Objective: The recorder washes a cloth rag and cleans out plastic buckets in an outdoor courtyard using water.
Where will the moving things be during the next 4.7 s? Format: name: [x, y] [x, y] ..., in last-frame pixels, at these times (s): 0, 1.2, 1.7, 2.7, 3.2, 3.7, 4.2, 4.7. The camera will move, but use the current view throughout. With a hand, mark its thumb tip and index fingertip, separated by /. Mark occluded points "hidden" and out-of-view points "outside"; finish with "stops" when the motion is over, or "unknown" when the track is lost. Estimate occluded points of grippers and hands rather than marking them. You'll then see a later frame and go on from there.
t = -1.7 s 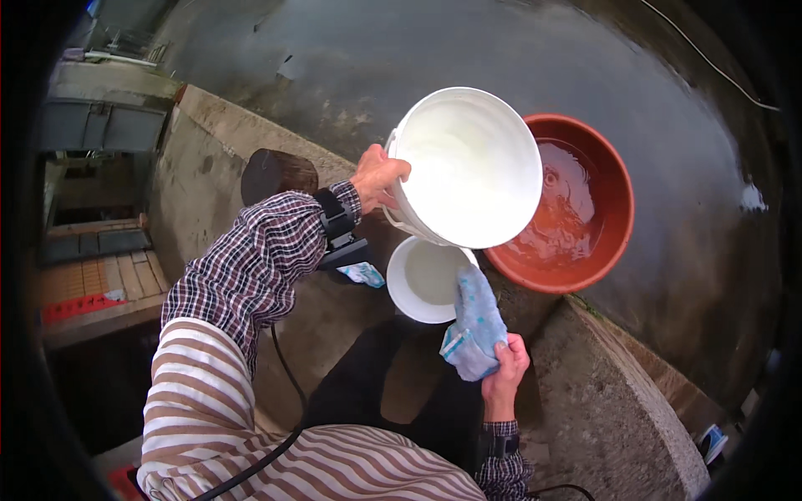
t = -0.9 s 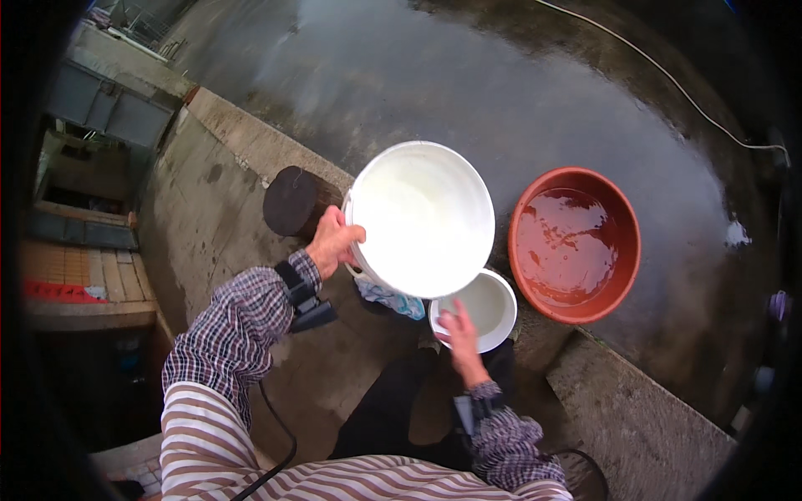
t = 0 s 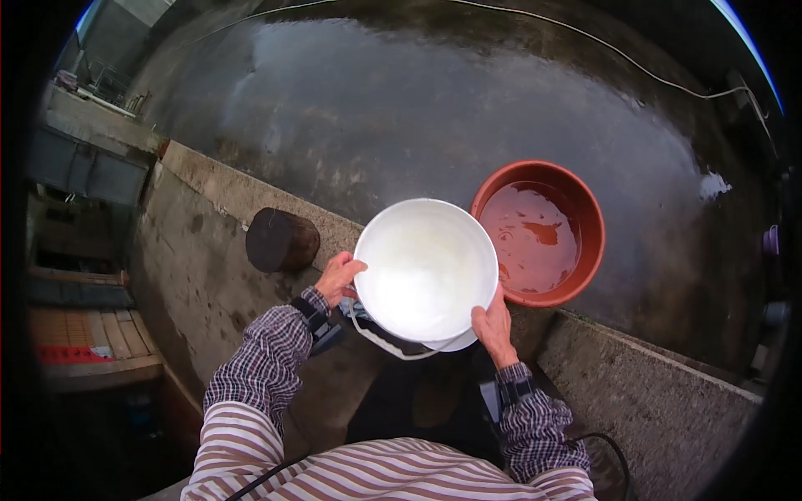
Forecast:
white plastic bucket with label: [425, 272] [449, 247] [456, 235] [470, 247] [472, 250] [436, 248] [389, 245] [376, 247]
left hand: [366, 263]/[365, 261] [386, 239]/[392, 244] [395, 237]/[402, 241] [417, 265]/[418, 253] [424, 277]/[418, 251] [387, 235]/[395, 220] [300, 235]/[295, 234] [311, 297]/[316, 303]
right hand: [484, 307]/[498, 274] [498, 277]/[515, 247] [493, 262]/[520, 228] [506, 271]/[527, 236] [516, 277]/[532, 248] [456, 319]/[457, 284] [405, 267]/[416, 274] [399, 262]/[408, 265]

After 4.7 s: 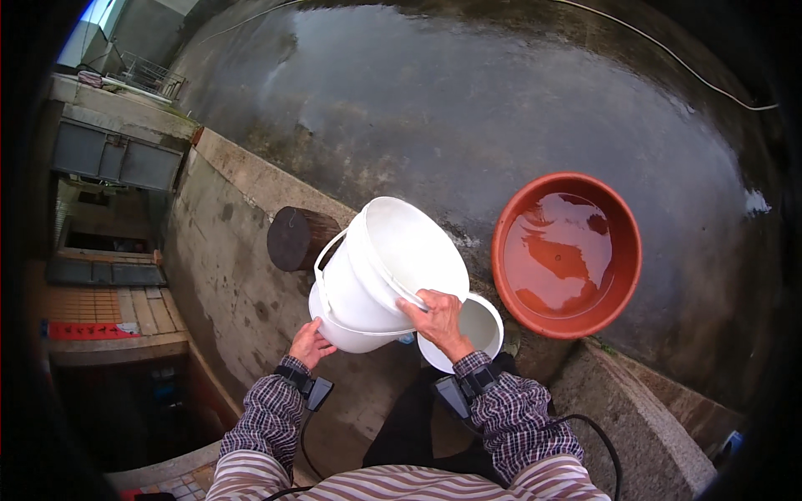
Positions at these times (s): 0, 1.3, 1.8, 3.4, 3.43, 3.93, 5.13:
white plastic bucket with label: [386, 276] [373, 243] [508, 251] [561, 256] [562, 254] [567, 245] [586, 260]
left hand: [319, 318]/[325, 322] [298, 194]/[298, 194] [400, 260]/[400, 253] [437, 348]/[433, 349] [435, 347]/[431, 349] [436, 348]/[433, 349] [447, 347]/[445, 347]
right hand: [402, 305]/[414, 305] [431, 240]/[427, 235] [516, 297]/[515, 293] [554, 299]/[570, 293] [559, 294]/[573, 289] [572, 285]/[575, 287] [549, 284]/[550, 285]

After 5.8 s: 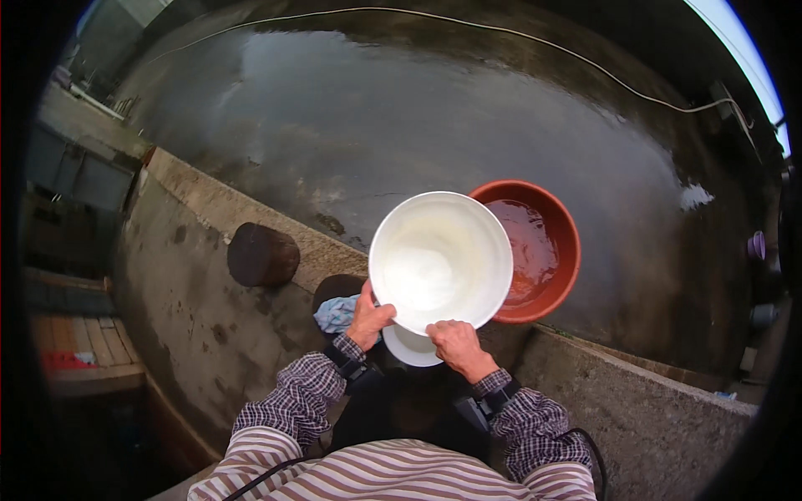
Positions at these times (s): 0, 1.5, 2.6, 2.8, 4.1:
white plastic bucket with label: [440, 263] [375, 140] [407, 347] [428, 384] [456, 401]
left hand: [397, 309]/[388, 277] [391, 328]/[394, 315] [302, 394]/[304, 391] [302, 390]/[304, 388] [332, 381]/[332, 375]
right hand: [441, 339]/[438, 336] [454, 142]/[447, 138] [408, 372]/[413, 363] [426, 410]/[433, 402] [422, 419]/[433, 413]

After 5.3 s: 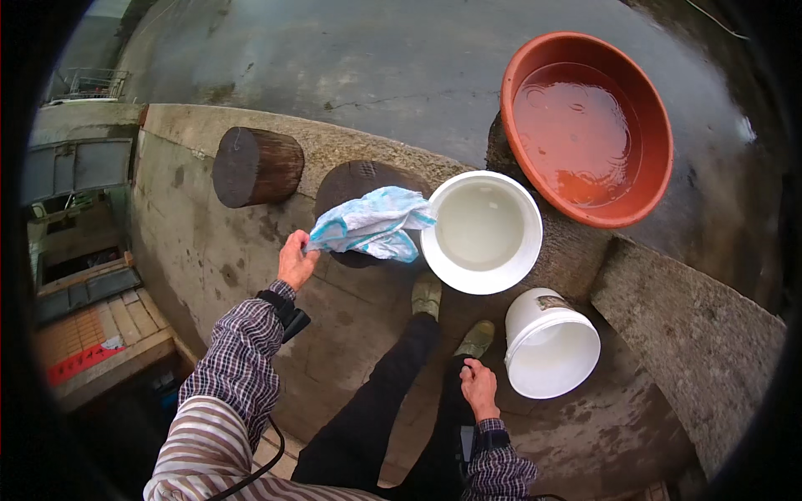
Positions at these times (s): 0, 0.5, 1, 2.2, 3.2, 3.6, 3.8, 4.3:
blue and white cloth rag: [370, 222] [372, 219] [376, 220] [376, 220] [367, 219] [427, 295] [457, 300] [479, 226]
left hand: [315, 251]/[307, 244] [317, 255]/[311, 246] [378, 377]/[380, 359] [397, 396]/[396, 382] [335, 252]/[327, 234] [395, 355]/[410, 317] [431, 336]/[448, 298] [436, 275]/[425, 268]
right hand: [466, 369]/[467, 362] [487, 372]/[487, 371] [487, 373]/[485, 374] [508, 372]/[505, 367] [464, 334]/[460, 330] [463, 301]/[447, 287] [491, 283]/[488, 267] [503, 279]/[511, 264]

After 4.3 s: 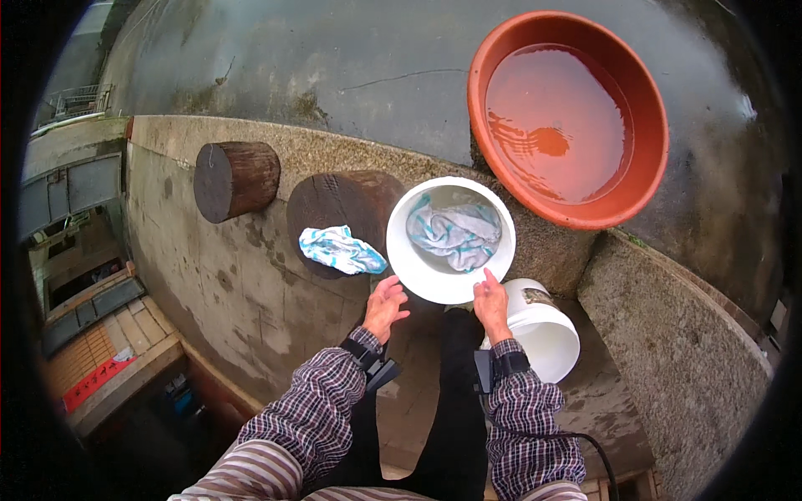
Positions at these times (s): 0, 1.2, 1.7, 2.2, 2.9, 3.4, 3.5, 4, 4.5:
blue and white cloth rag: [452, 232] [429, 275] [433, 261] [437, 226] [426, 262] [436, 254] [432, 255] [442, 225] [425, 263]
left hand: [405, 290]/[397, 280] [426, 244]/[439, 249] [430, 263]/[443, 263] [413, 232]/[402, 227] [432, 244]/[436, 244] [424, 251]/[434, 257] [422, 251]/[431, 256] [425, 235]/[411, 224] [417, 229]/[427, 239]
right hand: [478, 286]/[487, 269] [422, 312]/[433, 300] [427, 259]/[435, 266] [461, 239]/[483, 217] [424, 299]/[430, 279] [431, 257]/[435, 268] [432, 249]/[435, 260] [466, 229]/[475, 221] [438, 299]/[428, 279]

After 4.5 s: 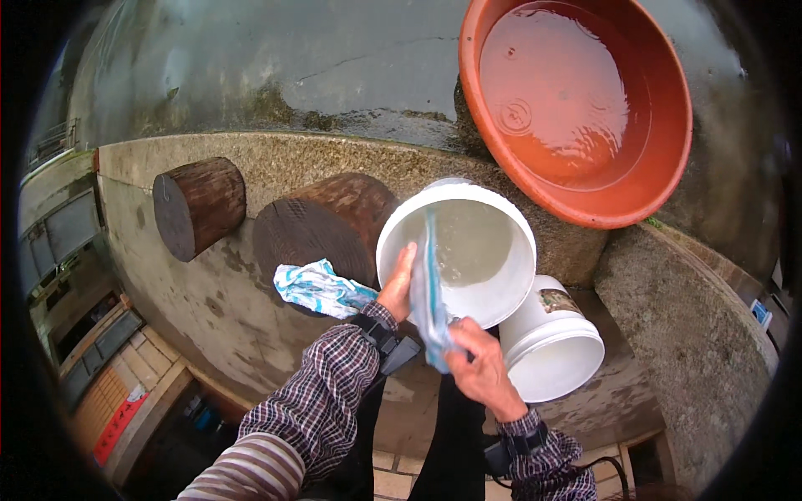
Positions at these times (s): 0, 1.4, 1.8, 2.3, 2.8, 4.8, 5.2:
blue and white cloth rag: [430, 301] [446, 244] [446, 240] [433, 296] [442, 280] [453, 251] [445, 247]
left hand: [412, 247]/[425, 253] [418, 277]/[412, 259] [418, 273]/[408, 259] [428, 271]/[439, 266] [420, 259]/[424, 255] [430, 271]/[411, 253] [431, 266]/[420, 237]
right hand: [454, 352]/[439, 331] [474, 253]/[490, 227] [456, 273]/[459, 260] [428, 341]/[437, 331] [473, 250]/[476, 259] [487, 270]/[500, 253] [478, 241]/[480, 236]

